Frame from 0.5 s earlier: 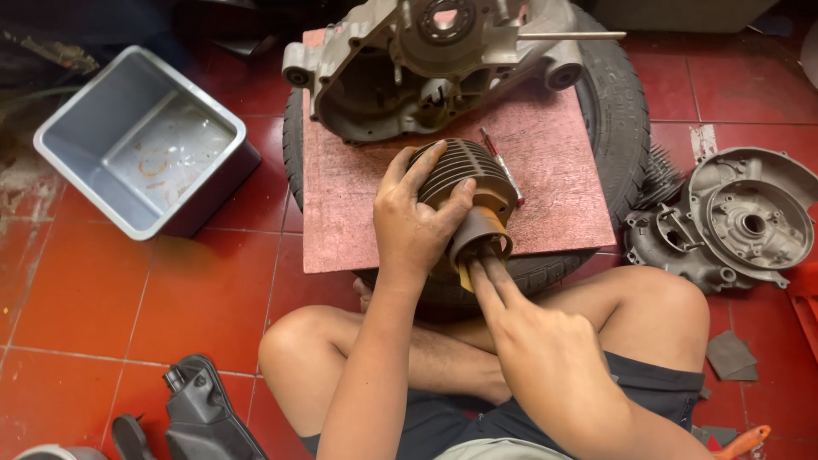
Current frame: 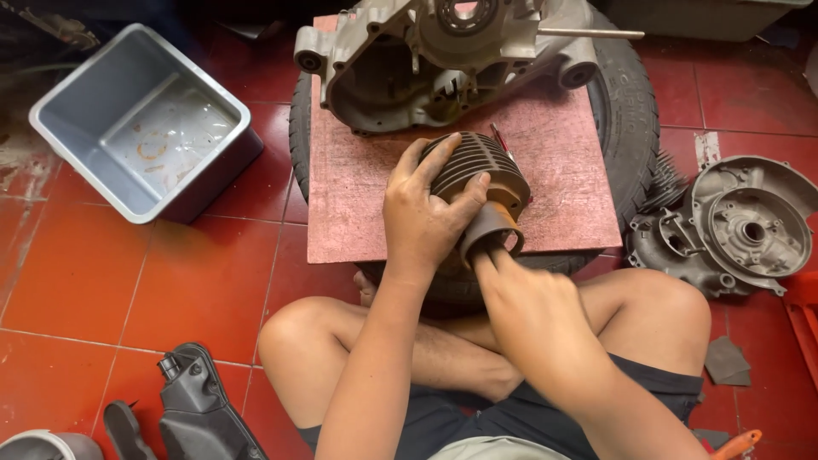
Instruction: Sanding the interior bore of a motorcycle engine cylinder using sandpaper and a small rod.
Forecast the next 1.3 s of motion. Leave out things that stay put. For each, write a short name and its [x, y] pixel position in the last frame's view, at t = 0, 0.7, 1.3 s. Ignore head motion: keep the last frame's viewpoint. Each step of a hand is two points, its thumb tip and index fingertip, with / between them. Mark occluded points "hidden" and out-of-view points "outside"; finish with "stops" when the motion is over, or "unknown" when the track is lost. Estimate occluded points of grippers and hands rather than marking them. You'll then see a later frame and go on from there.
right hand: [500, 290]/[490, 262] [503, 307]/[484, 250] [493, 280]/[488, 262]

